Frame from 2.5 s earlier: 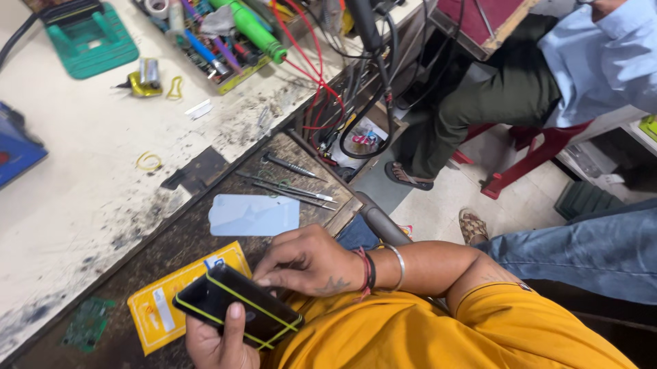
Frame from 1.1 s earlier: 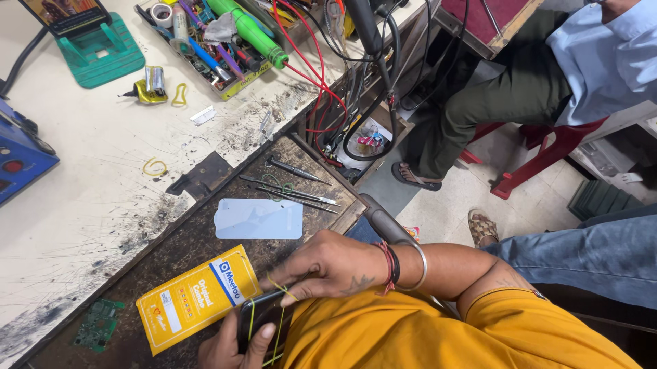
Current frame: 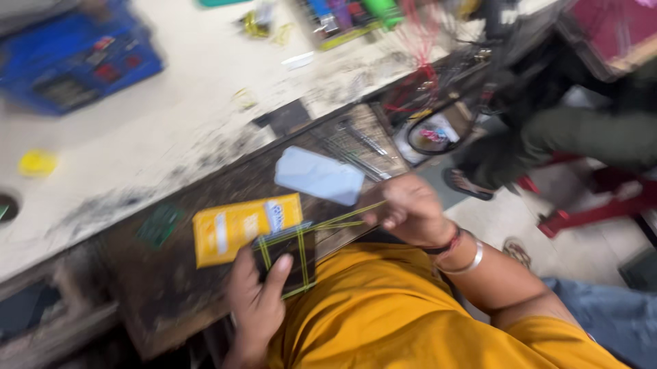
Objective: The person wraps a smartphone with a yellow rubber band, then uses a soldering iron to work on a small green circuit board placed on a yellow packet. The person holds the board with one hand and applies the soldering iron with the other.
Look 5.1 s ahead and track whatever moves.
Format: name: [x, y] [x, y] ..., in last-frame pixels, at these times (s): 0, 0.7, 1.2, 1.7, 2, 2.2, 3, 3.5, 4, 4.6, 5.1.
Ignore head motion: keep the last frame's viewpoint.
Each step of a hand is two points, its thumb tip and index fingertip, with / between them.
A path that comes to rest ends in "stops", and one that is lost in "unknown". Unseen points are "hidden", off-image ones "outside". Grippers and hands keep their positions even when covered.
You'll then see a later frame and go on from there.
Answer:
black smartphone: [284, 262] [308, 242] [264, 241] [333, 245] [269, 239] [292, 230] [302, 247] [271, 239] [241, 260] [235, 256] [242, 249]
yellow rubber band: [339, 220] [337, 228] [336, 181] [312, 231] [319, 197] [342, 148] [322, 213] [320, 221] [291, 264] [274, 275] [276, 271]
left hand: [286, 259]/[274, 236] [317, 253]/[308, 230] [261, 241]/[252, 227] [320, 260]/[312, 237] [267, 239]/[256, 225] [294, 237]/[279, 223] [299, 265]/[284, 241] [250, 254]/[221, 230] [238, 263]/[246, 222] [222, 261]/[244, 214] [227, 247]/[247, 208]
right hand: [397, 194]/[405, 221] [348, 280]/[316, 211] [469, 122]/[432, 131] [348, 258]/[325, 220] [389, 150]/[382, 182] [361, 135]/[350, 97] [335, 225]/[324, 199] [325, 219]/[315, 202] [308, 251]/[297, 235] [242, 97]/[250, 87] [321, 182]/[312, 176]

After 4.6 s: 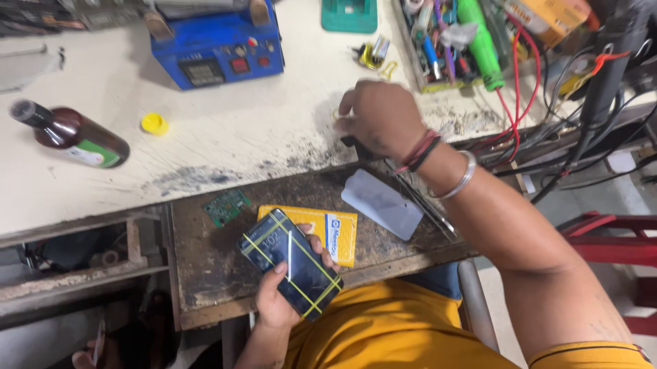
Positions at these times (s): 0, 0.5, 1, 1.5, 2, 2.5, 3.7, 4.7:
black smartphone: [291, 264] [296, 260] [293, 259] [349, 296] [271, 268] [226, 292] [268, 274] [352, 295]
yellow rubber band: [322, 295] [322, 292] [321, 291] [346, 268] hidden hidden hidden hidden
yellow rubber band: hidden hidden hidden hidden hidden hidden [506, 242] [390, 246]
left hand: [281, 266]/[307, 228] [286, 253]/[310, 222] [286, 256]/[312, 224] [351, 299]/[371, 286] [289, 294]/[308, 260] [257, 292]/[272, 306] [289, 307]/[306, 265] [351, 330]/[374, 274]
right hand: [339, 123]/[347, 116] [408, 220]/[399, 212] [574, 47]/[590, 19] [368, 267]/[359, 253] [626, 229]/[608, 227] [454, 192]/[457, 189] [505, 230]/[506, 226] [395, 235]/[391, 227]

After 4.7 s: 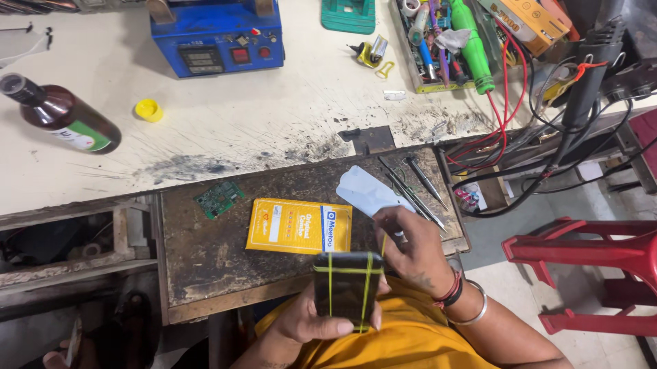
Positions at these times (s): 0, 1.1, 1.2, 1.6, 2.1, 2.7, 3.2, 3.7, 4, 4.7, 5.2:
black smartphone: [347, 290] [379, 270] [378, 279] [379, 291] [368, 292] [292, 262] [298, 260] [327, 251] [346, 241] [364, 257] [356, 287]
yellow rubber band: hidden hidden hidden hidden hidden [268, 241] [278, 237] [325, 224] hidden hidden hidden
yellow rubber band: [383, 244] [407, 247] [404, 266] [372, 270] [378, 246] [415, 234] [405, 230] [379, 243] [364, 286] [417, 228] [364, 276]
left hand: [346, 324]/[369, 270] [360, 291]/[370, 283] [371, 298]/[367, 274] [382, 306]/[347, 277] [341, 324]/[352, 262] [244, 283]/[329, 236] [251, 272]/[335, 234] [291, 253]/[355, 247] [320, 242]/[347, 266] [328, 278]/[381, 259] [377, 296]/[355, 288]
right hand: [387, 233]/[384, 225] [400, 278]/[391, 244] [401, 304]/[386, 265] [382, 306]/[361, 280] [399, 277]/[382, 244] [486, 210]/[462, 163] [455, 201]/[388, 163] [393, 225]/[333, 211] [402, 319]/[360, 282] [436, 249]/[369, 205] [384, 300]/[365, 278]

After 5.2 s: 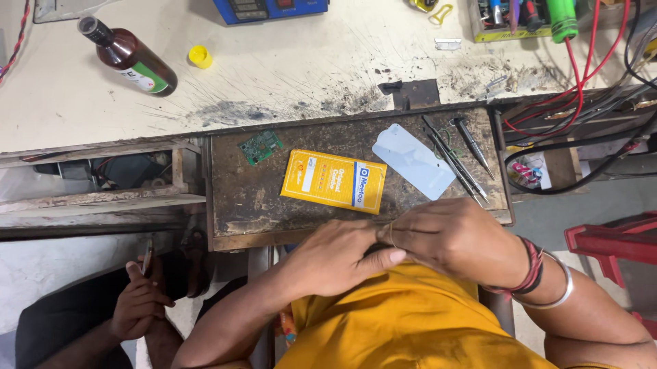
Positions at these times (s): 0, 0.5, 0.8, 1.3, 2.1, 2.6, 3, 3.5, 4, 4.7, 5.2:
black smartphone: [382, 244] [390, 241] [390, 243] [373, 209] [284, 226] [285, 236] [292, 237] [309, 225] [403, 228] [386, 247] [370, 221]
yellow rubber band: hidden hidden hidden hidden hidden hidden hidden hidden hidden [386, 206] [366, 182]
yellow rubber band: [390, 234] [400, 229] [398, 232] [396, 227] [304, 247] [312, 257] [317, 254] [333, 244] [419, 250] [390, 271] [378, 241]
yellow rubber band: hidden hidden hidden hidden hidden hidden hidden hidden [441, 215] [428, 216] [419, 231]
left hand: [401, 255]/[383, 246] [398, 248]/[391, 240] [390, 249]/[367, 254] [369, 233]/[381, 208] [298, 220]/[313, 219] [301, 233]/[307, 227] [304, 239]/[307, 231] [317, 237]/[322, 211] [409, 236]/[423, 202] [381, 245]/[415, 237] [373, 223]/[391, 210]
right hand: [408, 260]/[391, 236] [432, 249]/[408, 228] [432, 250]/[411, 231] [407, 238]/[412, 222] [499, 185]/[498, 182] [484, 153]/[484, 149] [495, 173]/[498, 172] [569, 217]/[571, 218] [449, 217]/[451, 216] [443, 192]/[438, 194] [461, 216]/[438, 239]

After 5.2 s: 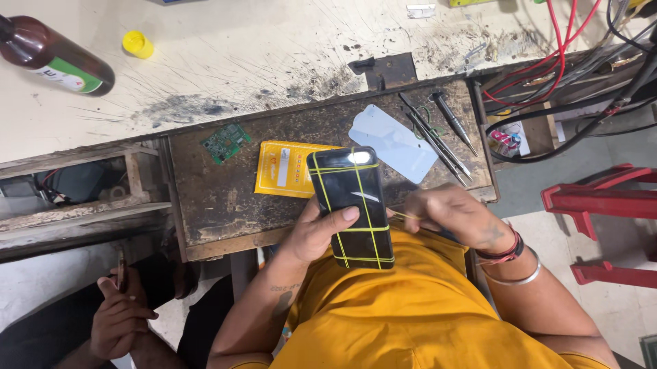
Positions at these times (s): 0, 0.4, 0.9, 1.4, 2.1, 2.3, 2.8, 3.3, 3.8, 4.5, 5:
black smartphone: [351, 209] [379, 217] [414, 220] [348, 181] [409, 222] [362, 187] [403, 248] [407, 208] [383, 208] [372, 207] [385, 222]
yellow rubber band: [344, 168] [384, 188] hidden hidden hidden hidden hidden hidden [396, 178] [375, 173] [396, 187]
yellow rubber band: [361, 230] [380, 237] hidden hidden hidden hidden hidden hidden [371, 228] [367, 228] [376, 242]
yellow rubber band: [402, 214] [448, 181] [448, 203] [381, 226] [392, 231] [397, 232] [425, 257] [398, 205] [381, 205] [370, 204] [384, 218]
left hand: [355, 212]/[373, 196] [386, 229]/[385, 217] [395, 240]/[403, 221] [328, 190]/[363, 190] [386, 232]/[393, 219] [335, 190]/[376, 193] [394, 264]/[381, 235] [386, 218]/[405, 207] [354, 201]/[398, 206] [335, 198]/[395, 201] [349, 195]/[409, 208]
right hand: [445, 195]/[423, 219] [432, 215]/[430, 158] [432, 243]/[427, 204] [421, 280]/[411, 255] [493, 284]/[420, 215] [493, 308]/[442, 274] [426, 277]/[401, 235] [411, 217]/[407, 199] [426, 192]/[448, 163] [410, 216]/[410, 205] [441, 181]/[438, 173]

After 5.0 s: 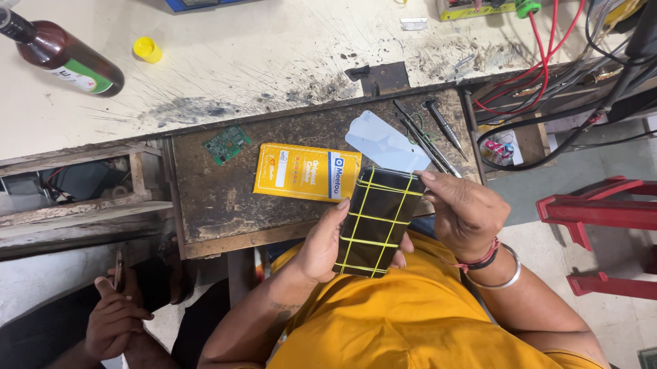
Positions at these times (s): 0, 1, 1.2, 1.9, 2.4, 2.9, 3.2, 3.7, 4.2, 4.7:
black smartphone: [378, 222] [385, 242] [374, 227] [334, 175] [316, 165] [330, 176] [339, 181] [332, 175] [219, 209] [22, 326]
yellow rubber band: [389, 189] hidden hidden [317, 141] [309, 134] [327, 149] [337, 149] [329, 142] hidden hidden
yellow rubber band: [370, 242] [371, 253] [364, 240] [345, 197] [327, 188] [333, 198] [338, 203] [335, 198] [233, 223] outside
yellow rubber band: [378, 218] [394, 236] [386, 222] [335, 171] [319, 167] [330, 178] [335, 182] [332, 175] [220, 191] [13, 328]
left hand: [344, 196]/[401, 210] [372, 211]/[401, 242] [364, 200]/[396, 225] [276, 164]/[358, 136] [266, 152]/[344, 134] [285, 160]/[353, 153] [296, 160]/[356, 158] [288, 155]/[354, 151] [185, 194]/[208, 182] outside
right hand: [432, 183]/[428, 175] [381, 187]/[401, 195] [398, 219]/[389, 196] [368, 207]/[373, 184] [401, 182]/[398, 169] [381, 244]/[378, 216] [365, 223]/[359, 184] [399, 191]/[400, 177] [401, 172]/[402, 162] [402, 169]/[401, 162]

